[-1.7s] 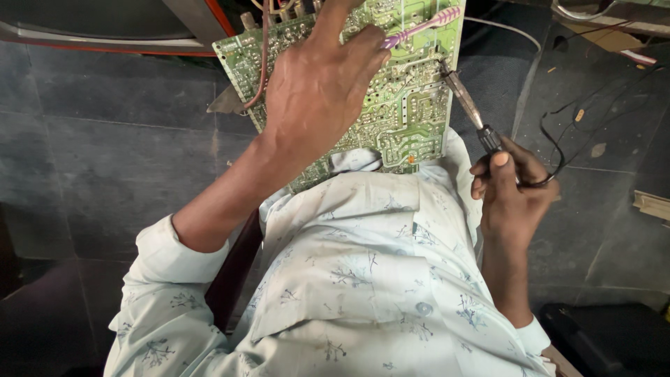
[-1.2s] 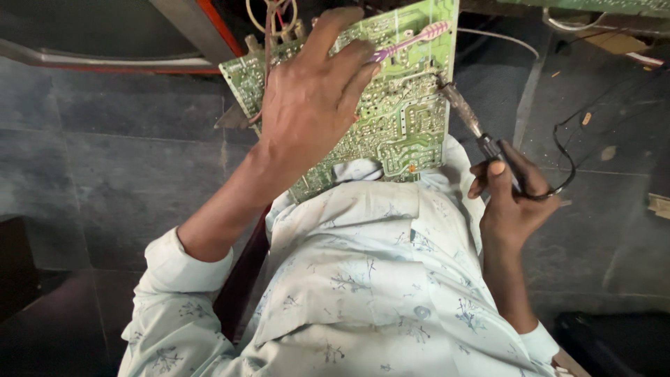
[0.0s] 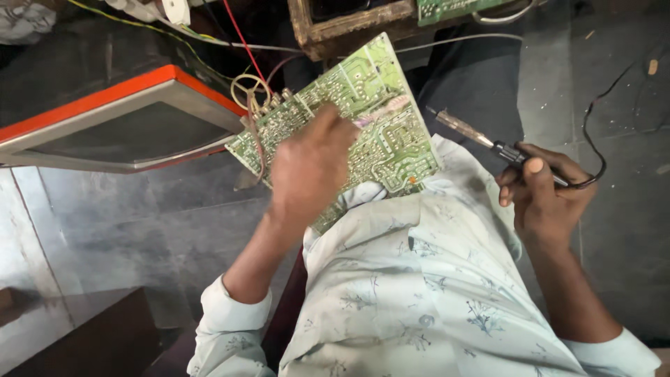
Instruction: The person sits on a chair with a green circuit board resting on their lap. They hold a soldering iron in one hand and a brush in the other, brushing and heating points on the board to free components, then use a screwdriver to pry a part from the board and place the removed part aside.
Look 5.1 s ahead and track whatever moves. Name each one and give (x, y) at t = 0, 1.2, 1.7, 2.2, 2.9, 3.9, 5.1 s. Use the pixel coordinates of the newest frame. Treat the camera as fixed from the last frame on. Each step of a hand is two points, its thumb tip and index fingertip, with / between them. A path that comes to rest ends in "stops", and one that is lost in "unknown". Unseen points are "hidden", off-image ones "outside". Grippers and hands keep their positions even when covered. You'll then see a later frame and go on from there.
black-handled soldering iron: (494, 147) (450, 146) (450, 147) (445, 147) (449, 140) (472, 138) (452, 142)
pink and purple toothbrush: (361, 121) (343, 101) (356, 101) (358, 103) (364, 101) (327, 111) (346, 101)
left hand: (343, 140)/(348, 137) (331, 114)/(329, 110) (344, 115)/(339, 111) (346, 117)/(344, 110) (353, 114)/(345, 110) (301, 134)/(316, 120) (334, 115)/(330, 109)
right hand: (535, 161)/(517, 155) (463, 174)/(472, 150) (463, 174)/(470, 148) (458, 176)/(463, 151) (464, 163)/(468, 141) (487, 160)/(497, 140) (464, 166)/(469, 145)

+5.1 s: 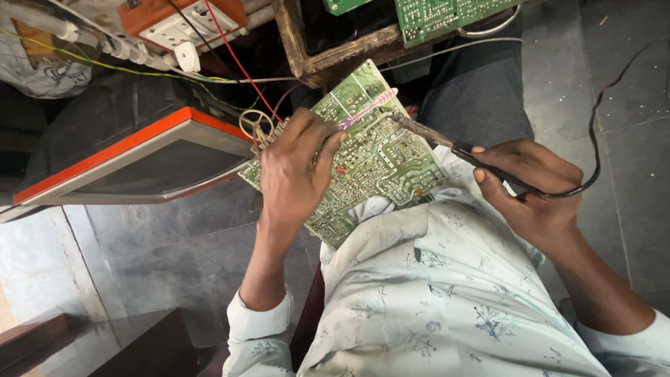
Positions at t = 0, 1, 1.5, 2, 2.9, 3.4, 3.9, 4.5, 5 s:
black-handled soldering iron: (461, 150) (491, 143) (463, 148) (460, 148) (487, 141) (478, 147) (487, 140) (476, 138) (475, 136)
pink and purple toothbrush: (351, 120) (347, 129) (293, 113) (333, 114) (317, 149) (302, 126) (311, 100) (318, 97) (330, 99)
left hand: (341, 134)/(337, 129) (333, 145)/(335, 136) (289, 124)/(281, 123) (328, 125)/(325, 121) (311, 157)/(310, 151) (299, 133)/(290, 127) (315, 113)/(302, 102) (317, 108)/(307, 100) (328, 108)/(320, 98)
right hand: (476, 172)/(478, 151) (511, 164)/(523, 143) (484, 169)/(491, 146) (480, 166)/(486, 147) (502, 160)/(512, 141) (499, 166)/(509, 148) (524, 146)/(515, 142) (513, 142)/(501, 136) (507, 144)/(502, 132)

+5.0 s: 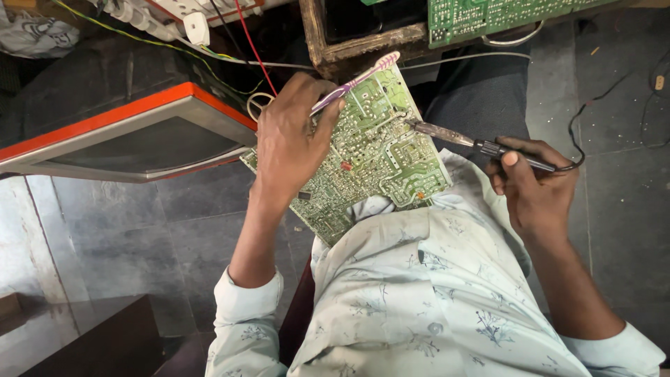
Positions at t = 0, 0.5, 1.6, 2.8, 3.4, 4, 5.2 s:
green circuit board: (353, 154) (353, 154) (335, 163) (358, 150) (374, 146) (386, 127) (401, 124)
black-handled soldering iron: (477, 145) (480, 146) (443, 106) (414, 21) (437, 14) (473, 78) (450, 108)
pink and purple toothbrush: (343, 91) (344, 89) (270, 102) (239, 171) (346, 41) (336, 38) (347, 26)
left hand: (341, 101)/(332, 90) (345, 103)/(336, 92) (302, 119)/(293, 116) (284, 174)/(274, 174) (351, 68)/(340, 70) (346, 64)/(342, 77) (358, 57)/(353, 68)
right hand: (507, 155)/(503, 144) (516, 154)/(507, 144) (417, 159)/(433, 135) (412, 98)/(406, 74) (432, 65)/(427, 61) (507, 135)/(513, 74) (487, 120)/(478, 96)

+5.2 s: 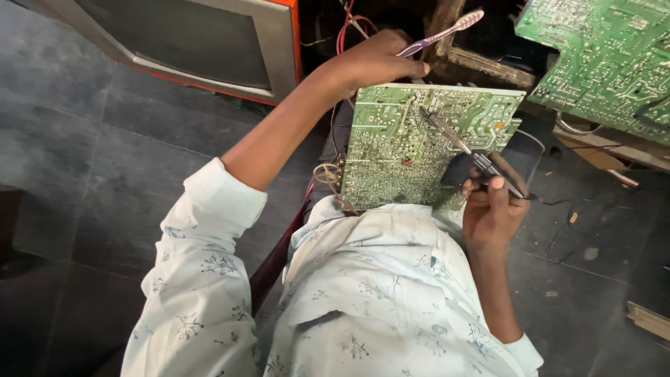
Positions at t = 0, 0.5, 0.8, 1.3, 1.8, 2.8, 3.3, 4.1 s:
pink and purple toothbrush: (429, 41) (432, 41) (431, 40) (430, 40) (425, 43) (423, 42) (410, 41) (402, 38)
right hand: (499, 179)/(497, 158) (500, 174)/(497, 157) (504, 173)/(501, 156) (511, 169)/(506, 155) (512, 171)/(506, 156) (508, 175)/(504, 159) (503, 179)/(502, 161) (502, 178)/(499, 160)

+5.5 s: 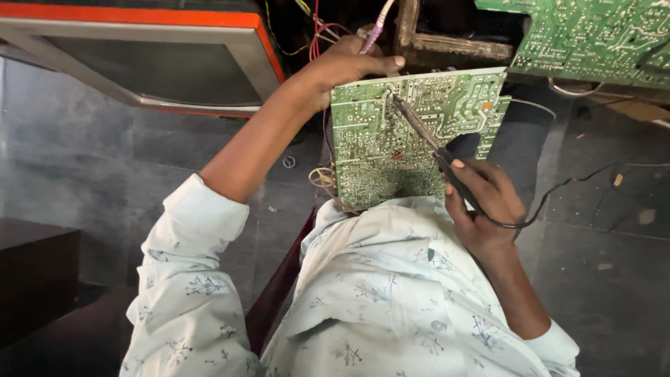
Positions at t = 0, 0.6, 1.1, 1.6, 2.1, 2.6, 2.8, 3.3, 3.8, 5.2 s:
black-handled soldering iron: (439, 153) (434, 154) (431, 157) (427, 160) (430, 160) (446, 149) (447, 144) (452, 141) (454, 139) (462, 125)
pink and purple toothbrush: (377, 30) (367, 26) (376, 37) (369, 36) (369, 35) (369, 33) (368, 32) (359, 31) (360, 27) (368, 24)
left hand: (400, 66)/(391, 65) (398, 64)/(369, 64) (400, 72)/(384, 92) (397, 68)/(385, 81) (396, 68)/(384, 81) (394, 69)/(393, 77) (390, 67)/(391, 76) (385, 65)/(385, 75) (390, 65)/(391, 68) (390, 65)/(394, 68)
right hand: (450, 183)/(459, 165) (444, 185)/(455, 163) (440, 189)/(451, 167) (435, 191)/(445, 171) (438, 192)/(448, 172) (461, 177)/(469, 156) (472, 167)/(471, 148) (480, 163)/(479, 143) (483, 160)/(481, 141) (493, 145)/(486, 130)

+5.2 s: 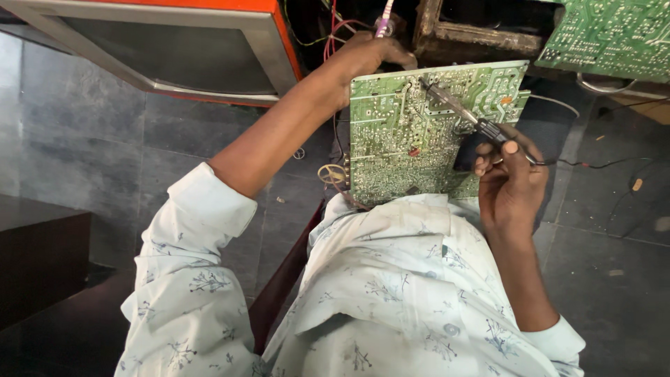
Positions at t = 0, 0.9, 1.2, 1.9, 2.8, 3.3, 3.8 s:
green circuit board: (426, 136) (447, 130) (451, 128) (450, 130) stops
black-handled soldering iron: (479, 124) (515, 115) (521, 111) (515, 128) (506, 133) (503, 135) (503, 126)
pink and purple toothbrush: (386, 15) (407, 6) (410, 4) (411, 12) (416, 15) (406, 12) (402, 11)
left hand: (407, 58)/(411, 62) (427, 49)/(422, 51) (425, 47)/(432, 52) (422, 58)/(433, 56) (432, 53)/(429, 58) (425, 46)/(429, 57) (425, 47)/(426, 57)
right hand: (511, 145)/(504, 129) (550, 131)/(536, 119) (558, 127)/(545, 117) (548, 146)/(542, 130) (535, 156)/(532, 137) (533, 161)/(535, 140) (535, 147)/(527, 130)

